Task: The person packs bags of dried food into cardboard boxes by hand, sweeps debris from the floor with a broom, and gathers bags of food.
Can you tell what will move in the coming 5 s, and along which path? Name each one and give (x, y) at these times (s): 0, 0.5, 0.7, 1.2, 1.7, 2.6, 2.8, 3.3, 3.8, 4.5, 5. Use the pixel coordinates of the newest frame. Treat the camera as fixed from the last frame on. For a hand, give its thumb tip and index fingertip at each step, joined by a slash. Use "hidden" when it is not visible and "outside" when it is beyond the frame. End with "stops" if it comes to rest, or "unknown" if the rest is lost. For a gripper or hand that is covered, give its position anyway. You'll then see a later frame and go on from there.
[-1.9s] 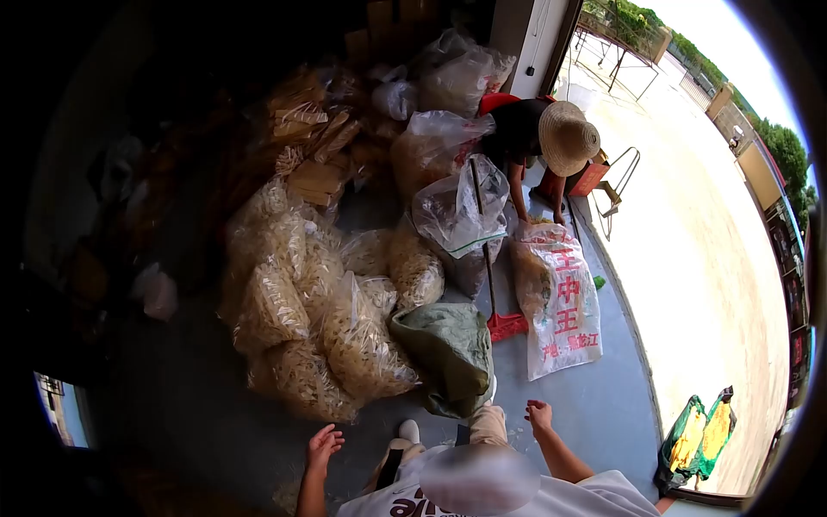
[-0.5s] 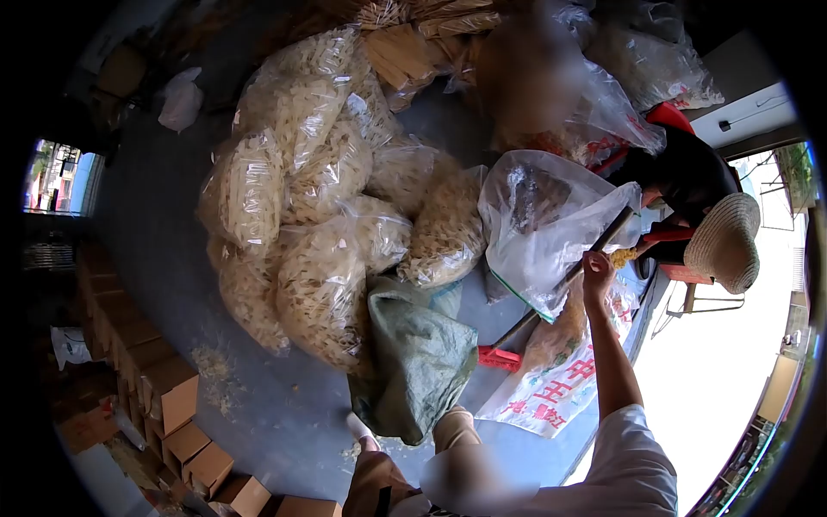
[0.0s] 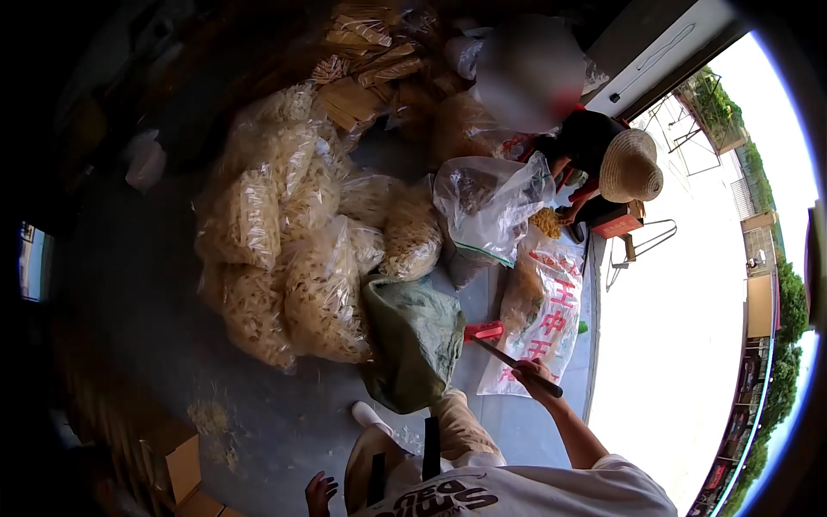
red broom with wooden handle: (501, 355) (483, 402) (476, 417) (352, 446) (186, 392) (144, 296) (168, 349) (136, 377) (138, 372) (192, 444) (164, 395)
left hand: (324, 480)/(322, 474) outside outside outside outside (221, 494)/(230, 491) (224, 488)/(232, 485) (238, 498)/(247, 496) (301, 488)/(303, 478) (254, 499)/(258, 495) (296, 507)/(301, 501)
right hand: (514, 372)/(517, 365) (490, 441)/(488, 442) (485, 478)/(487, 477) (390, 503)/(389, 501) (197, 463)/(191, 441) (132, 321)/(132, 309) (148, 358)/(148, 352) (109, 377)/(112, 373) (130, 393)/(131, 392) (146, 429)/(152, 430) (155, 417)/(153, 406)

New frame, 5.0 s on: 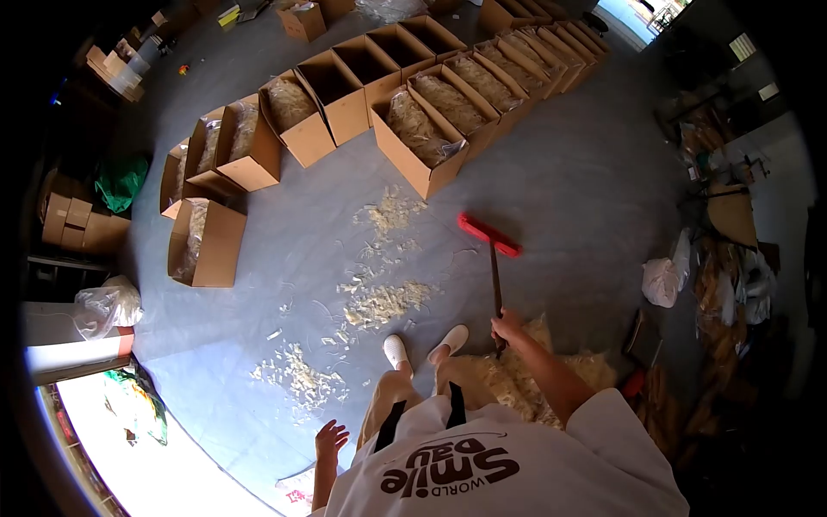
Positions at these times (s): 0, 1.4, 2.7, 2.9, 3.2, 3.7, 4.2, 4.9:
red broom with wooden handle: (495, 273) (452, 340) (514, 264) (503, 224) (483, 219) (395, 241) (392, 216) (397, 243)
left hand: (334, 429)/(334, 422) (305, 410)/(307, 405) (340, 362)/(341, 355) (347, 371)/(347, 365) (362, 417)/(361, 413) (358, 412)/(357, 406) (398, 451)/(396, 446) (344, 430)/(342, 422)
right hand: (494, 317)/(502, 307) (454, 382)/(454, 384) (560, 308)/(557, 310) (542, 279)/(538, 278) (487, 265)/(488, 264) (462, 282)/(456, 274) (427, 265)/(430, 255) (434, 291)/(438, 276)

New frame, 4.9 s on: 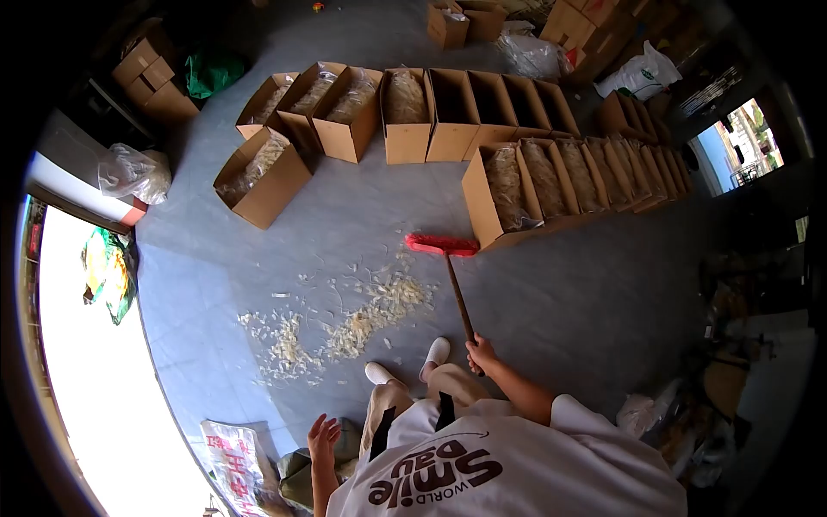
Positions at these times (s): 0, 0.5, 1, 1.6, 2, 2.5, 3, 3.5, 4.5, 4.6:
red broom with wooden handle: (456, 287) (469, 306) (385, 347) (346, 305) (412, 240) (359, 332) (464, 351) (390, 388) (357, 388) (381, 360)
left hand: (325, 423)/(325, 415) (320, 452)/(321, 447) (330, 463)/(330, 457) (323, 469)/(324, 463) (359, 476)/(356, 470) (448, 455)/(443, 451) (496, 452)/(491, 448) (516, 470)/(511, 467) (519, 466)/(513, 463) (523, 457)/(518, 454)
right hand: (468, 343)/(475, 332) (490, 363)/(490, 364) (392, 401)/(396, 402) (400, 349)/(403, 346) (429, 280)/(431, 283) (450, 329)/(446, 328) (562, 313)/(552, 304) (445, 369)/(444, 364) (431, 368)/(419, 361) (471, 335)/(461, 328)

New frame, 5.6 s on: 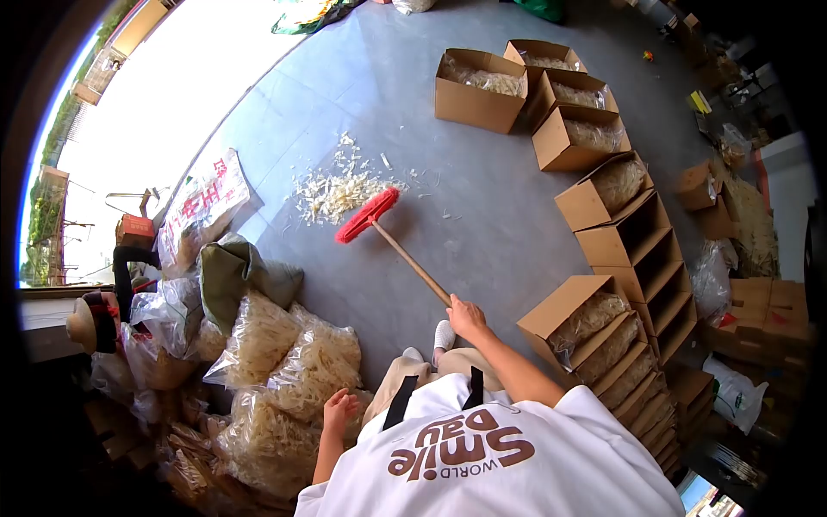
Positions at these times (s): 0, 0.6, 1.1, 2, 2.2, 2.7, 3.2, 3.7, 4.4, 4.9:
red broom with wooden handle: (403, 255) (483, 267) (373, 195) (324, 182) (319, 186) (295, 150) (465, 161) (346, 117) (335, 98) (365, 77)
left hand: (346, 396)/(347, 390) (346, 394)/(347, 390) (294, 319)/(296, 314) (334, 317)/(335, 316) (322, 318)/(323, 317) (329, 318)/(332, 317) (293, 256)/(296, 256) (324, 288)/(321, 286) (253, 223)/(258, 221) (249, 205)/(253, 203)
right hand: (451, 311)/(457, 304) (548, 345)/(552, 333) (450, 220)/(453, 212) (407, 169)/(404, 165) (383, 180)/(383, 178) (371, 145)/(373, 144) (544, 192)/(550, 195) (410, 112)/(415, 111) (378, 113)/(385, 120) (359, 95)/(363, 90)

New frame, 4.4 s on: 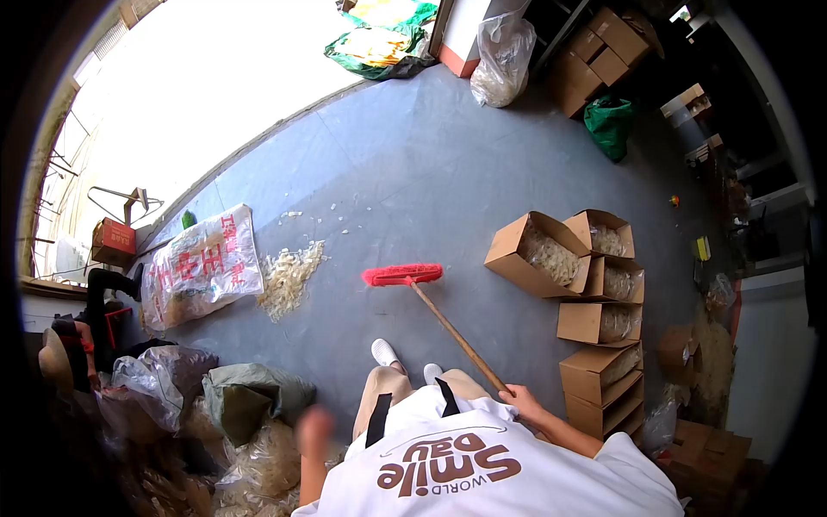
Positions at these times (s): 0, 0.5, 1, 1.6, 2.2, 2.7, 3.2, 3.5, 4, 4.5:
red broom with wooden handle: (443, 321) (483, 307) (342, 257) (341, 197) (271, 282) (346, 294) (311, 304) (293, 313) (294, 321) (302, 265)
left hand: (315, 415)/(317, 407) (313, 401)/(315, 393) (358, 430)/(356, 427) (397, 443)/(394, 439) (403, 454)/(401, 451) (382, 451)/(380, 446) (377, 459)/(375, 454) (395, 448)/(392, 445) (380, 431)/(377, 427) (385, 417)/(385, 415)
right hand: (499, 393)/(502, 398) (472, 332)/(480, 332) (376, 281)/(382, 279) (367, 209)/(369, 204) (319, 267)/(318, 267) (451, 288)/(447, 286) (389, 299)/(391, 293) (370, 294)/(369, 291) (356, 289)/(358, 285) (395, 220)/(391, 224)

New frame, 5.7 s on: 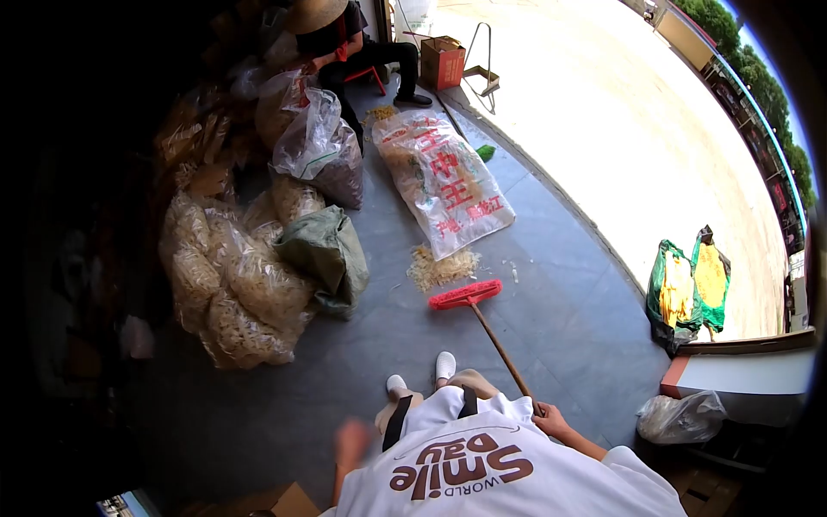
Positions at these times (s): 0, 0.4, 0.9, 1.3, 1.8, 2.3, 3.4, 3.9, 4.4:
red broom with wooden handle: (495, 340) (482, 336) (460, 331) (442, 343) (360, 360) (312, 354) (303, 295) (297, 288) (286, 286)
left hand: (364, 430)/(360, 430) (366, 439)/(363, 439) (378, 465)/(377, 464) (353, 458)/(352, 456) (351, 466)/(349, 466) (363, 477)/(357, 476) (300, 462)/(305, 457) (285, 460)/(291, 458) (249, 454)/(254, 450)
right hand: (533, 418)/(532, 415) (521, 406)/(522, 400) (506, 385)/(508, 387) (474, 381)/(476, 384) (414, 387)/(419, 390) (346, 349)/(349, 355) (300, 254)/(308, 254) (294, 270)/(296, 268) (280, 268)/(296, 259)

